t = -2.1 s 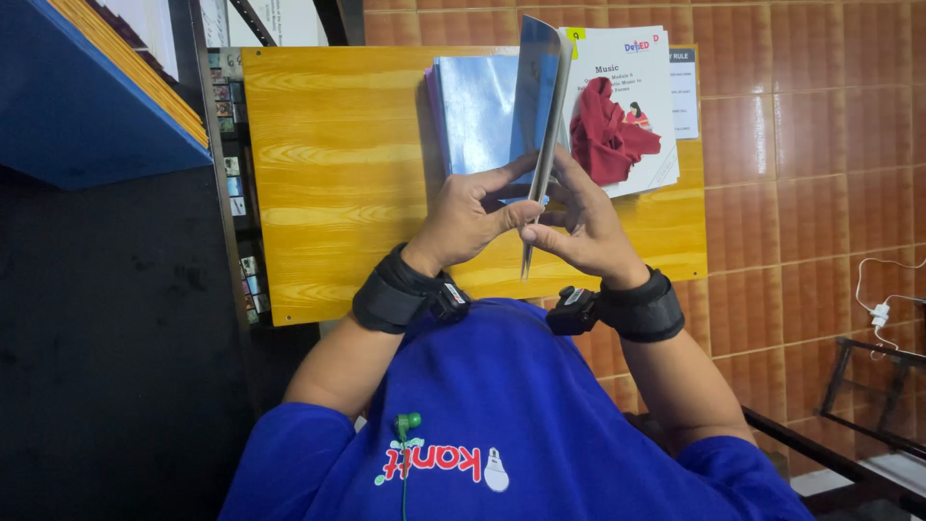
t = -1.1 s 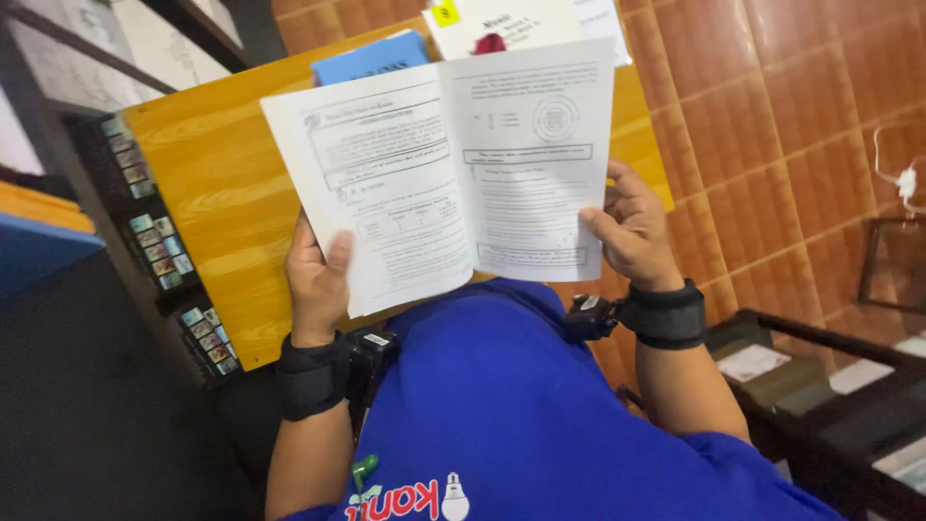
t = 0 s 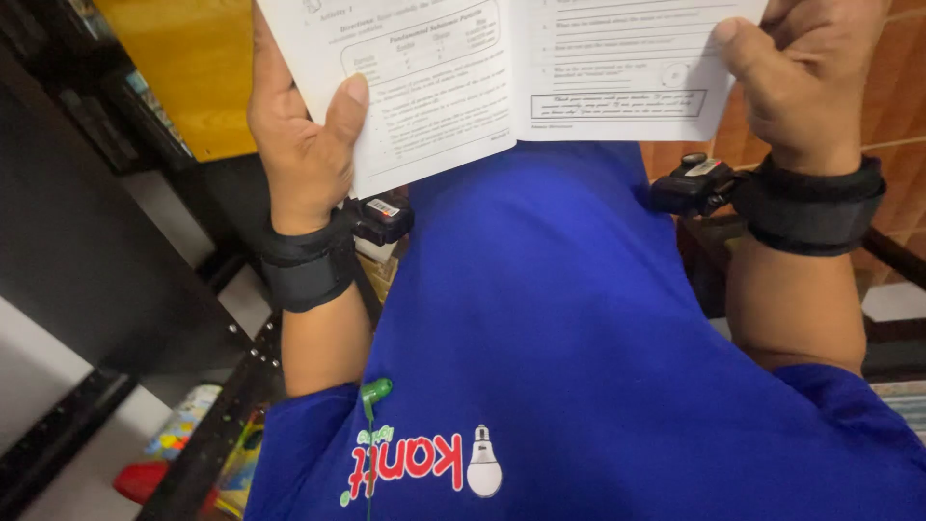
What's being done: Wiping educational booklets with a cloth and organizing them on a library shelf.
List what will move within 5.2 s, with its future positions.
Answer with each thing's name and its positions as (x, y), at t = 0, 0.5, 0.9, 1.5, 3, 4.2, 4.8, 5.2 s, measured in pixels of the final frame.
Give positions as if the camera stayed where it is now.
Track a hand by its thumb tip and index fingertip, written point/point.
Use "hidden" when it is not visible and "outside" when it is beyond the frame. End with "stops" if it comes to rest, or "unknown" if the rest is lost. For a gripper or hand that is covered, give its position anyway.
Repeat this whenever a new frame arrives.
blue SciLinks booklet: (506, 36) (470, 18) (455, 3) outside outside outside stops
blue SciLinks booklet: outside outside outside outside outside outside outside (193, 119)
left hand: (360, 81)/outside (326, 78)/outside (316, 71)/outside (320, 85)/(250, 1) (36, 267)/outside (112, 155)/(10, 133) (355, 58)/(288, 6) (335, 82)/(278, 52)
right hand: (728, 34)/(735, 17) outside outside (643, 21)/outside outside (255, 9)/outside outside outside

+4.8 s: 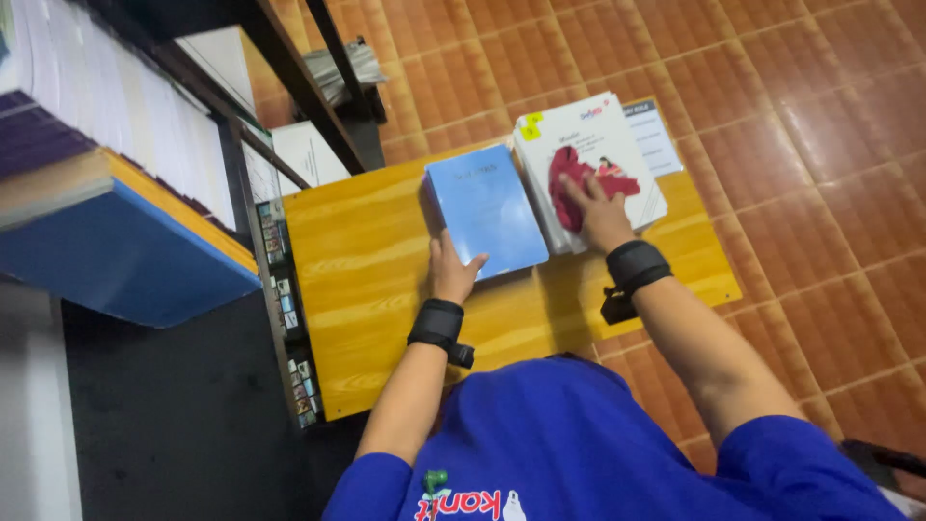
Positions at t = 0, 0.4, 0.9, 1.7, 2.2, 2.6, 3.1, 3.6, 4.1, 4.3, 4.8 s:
blue SciLinks booklet: (486, 211) (493, 218) (531, 200) (562, 183) (602, 194) (554, 202) (489, 197) (520, 228) (472, 198) (525, 219) (485, 178)
red cloth: (583, 185) (600, 210) (606, 186) (591, 276) (618, 243) (647, 177) (530, 229) (582, 162) (520, 234) (580, 167) (521, 255)
left hand: (483, 256)/(447, 230) (473, 266)/(445, 248) (514, 271)/(492, 227) (568, 298)/(533, 221) (574, 299)/(573, 216) (525, 265)/(496, 199) (530, 268)/(478, 178) (498, 298)/(524, 204) (459, 296)/(490, 206) (493, 312)/(519, 221) (470, 267)/(506, 219)
right hand: (587, 214)/(565, 175) (588, 222)/(580, 198) (558, 214)/(568, 171) (569, 286)/(563, 261) (595, 254)/(594, 219) (624, 190)/(619, 169) (536, 248)/(520, 213) (553, 195)/(577, 130) (518, 251)/(503, 232) (546, 200)/(571, 139) (531, 276)/(499, 278)

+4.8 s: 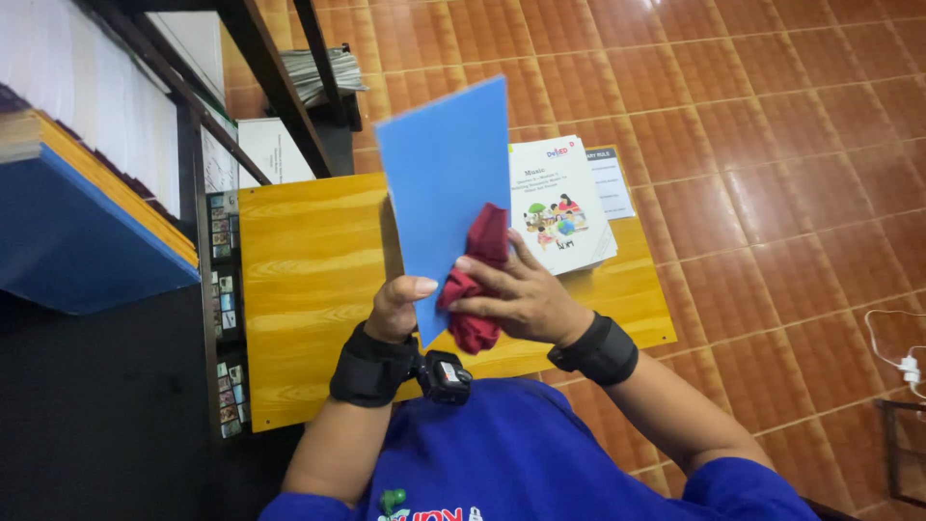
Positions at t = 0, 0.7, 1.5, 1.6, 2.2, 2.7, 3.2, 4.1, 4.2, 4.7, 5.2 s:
blue SciLinks booklet: (450, 200) (500, 271) (495, 246) (501, 251) (487, 238) (505, 226) (540, 242) (531, 227) stops
red cloth: (477, 282) (606, 197) (546, 249) stops
left hand: (423, 289)/(466, 244) (461, 290)/(479, 266) (520, 300)/(502, 257) (527, 301)/(507, 251) (510, 302)/(498, 245) (459, 265)/(468, 240) (409, 258)/(419, 233) (417, 270)/(415, 241) (415, 270)/(415, 241) (421, 278)/(420, 248) (426, 288)/(424, 259)
right hand: (484, 305)/(452, 303) (594, 221)/(598, 177) (529, 325)/(516, 244) (531, 327)/(514, 242) (513, 316)/(499, 238) (576, 266)/(567, 240) (672, 284)/(672, 255) (664, 276)/(664, 246) (664, 276)/(664, 246) (666, 277)/(666, 246) (660, 274)/(658, 244)

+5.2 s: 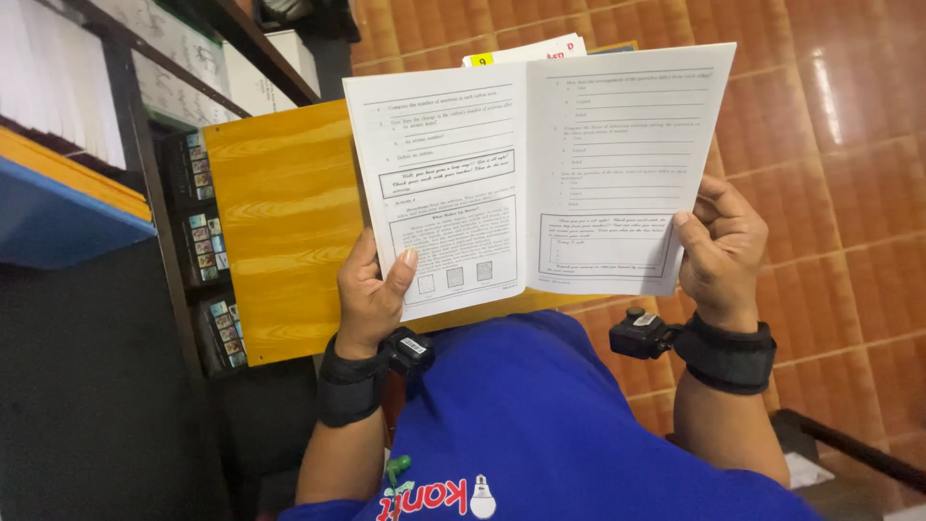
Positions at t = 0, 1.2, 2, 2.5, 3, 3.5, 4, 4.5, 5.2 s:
blue SciLinks booklet: (527, 177) (466, 265) (151, 253) (98, 207) (75, 207) stops
blue SciLinks booklet: (421, 195) (421, 195) (421, 195) (421, 195) (421, 195) (421, 195) (421, 195) (481, 199) (602, 231)
red cloth: (550, 189) (550, 189) (550, 189) (550, 189) (550, 189) (559, 179) (573, 173) (578, 176) (547, 236)
left hand: (411, 254)/(409, 220) (405, 366)/(423, 315) (273, 322)/(203, 318) (272, 247)/(196, 233) (271, 251)/(191, 240) (374, 230)/(353, 211) (458, 224)/(421, 202) (467, 241)/(451, 228) (527, 288)/(528, 201)
right hand: (682, 212)/(681, 175) (479, 254)/(506, 153) (194, 251)/(132, 221) (88, 200)/outside (293, 207)/(240, 137) (543, 180)/(547, 152) (542, 205)/(548, 169) (564, 190)/(567, 170) (545, 211)/(547, 190)

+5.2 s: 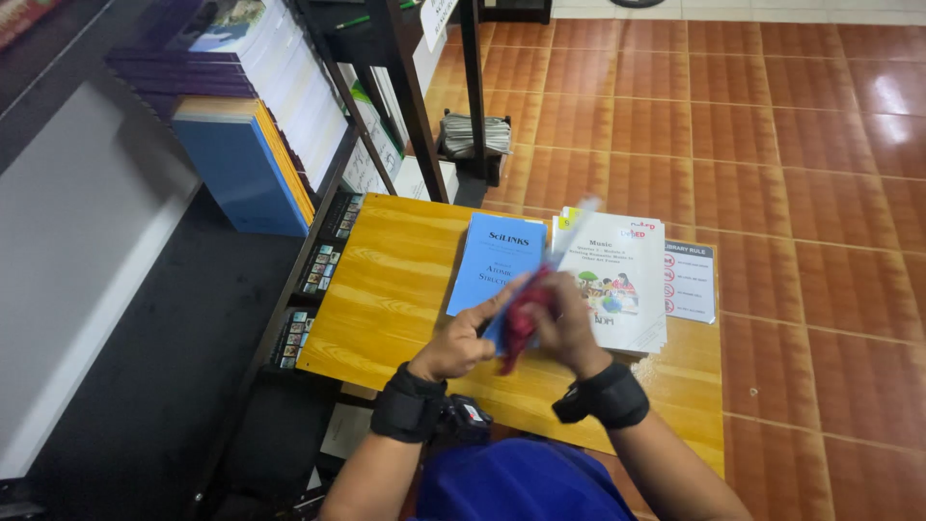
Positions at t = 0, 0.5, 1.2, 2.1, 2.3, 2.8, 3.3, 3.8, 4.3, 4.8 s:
blue SciLinks booklet: (543, 278) (537, 233) (462, 194) (430, 193) (427, 161) (442, 205) (391, 172) (463, 218) (454, 249) (444, 232)
red cloth: (525, 314) (502, 298) (445, 248) (480, 187) (432, 200) (496, 226) (434, 250) (466, 233) (546, 241) (527, 244)
left hand: (491, 352)/(519, 276) (491, 337)/(526, 258) (426, 309)/(450, 217) (398, 298)/(437, 228) (401, 277)/(430, 201) (428, 255)/(420, 189) (393, 237)/(434, 197) (442, 285)/(491, 255) (419, 268)/(441, 256) (428, 273)/(444, 258)
right hand: (537, 304)/(544, 287) (506, 311)/(523, 285) (468, 290)/(450, 269) (479, 233)/(506, 195) (424, 274)/(416, 239) (491, 242)/(515, 213) (444, 292)/(424, 256) (467, 271)/(476, 223) (536, 274)/(540, 236) (470, 291)/(484, 234)

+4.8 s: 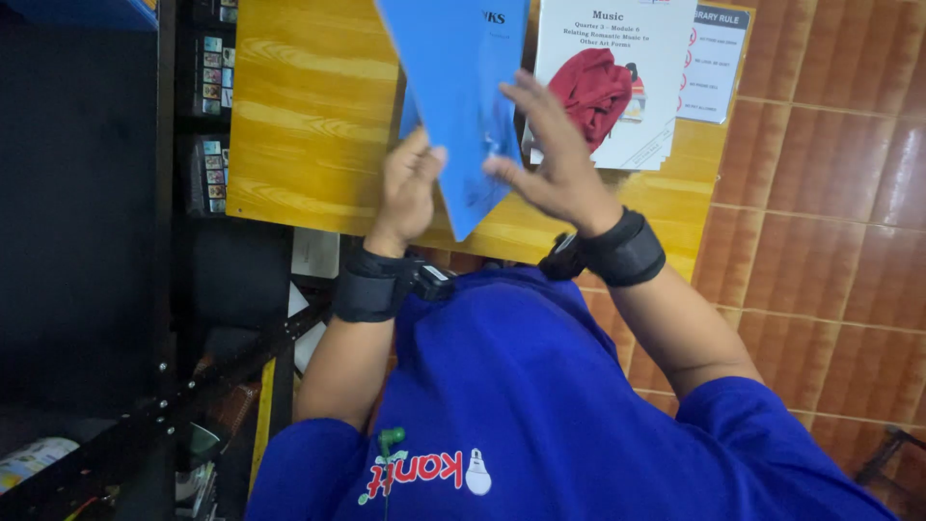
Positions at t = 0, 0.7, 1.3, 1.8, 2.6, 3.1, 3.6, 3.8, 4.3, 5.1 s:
blue SciLinks booklet: (456, 94) (492, 92) (505, 96) (531, 98) (549, 115) (544, 124) (513, 124) (507, 121) (523, 124) (441, 72)
left hand: (435, 145)/(456, 118) (479, 171)/(493, 107) (481, 168)/(505, 108) (432, 101)/(453, 59) (416, 132)/(409, 52) (409, 159)/(393, 81) (387, 187)/(360, 119) (380, 188)/(355, 121) (381, 165)/(369, 93) (334, 126)/(325, 56)
right hand: (491, 164)/(512, 82) (470, 195)/(511, 89) (470, 192)/(521, 95) (602, 188)/(617, 142) (685, 206)/(711, 159) (683, 195)/(712, 143) (661, 166)/(681, 106) (657, 164)/(678, 106) (663, 186)/(687, 135) (537, 154)/(531, 127)

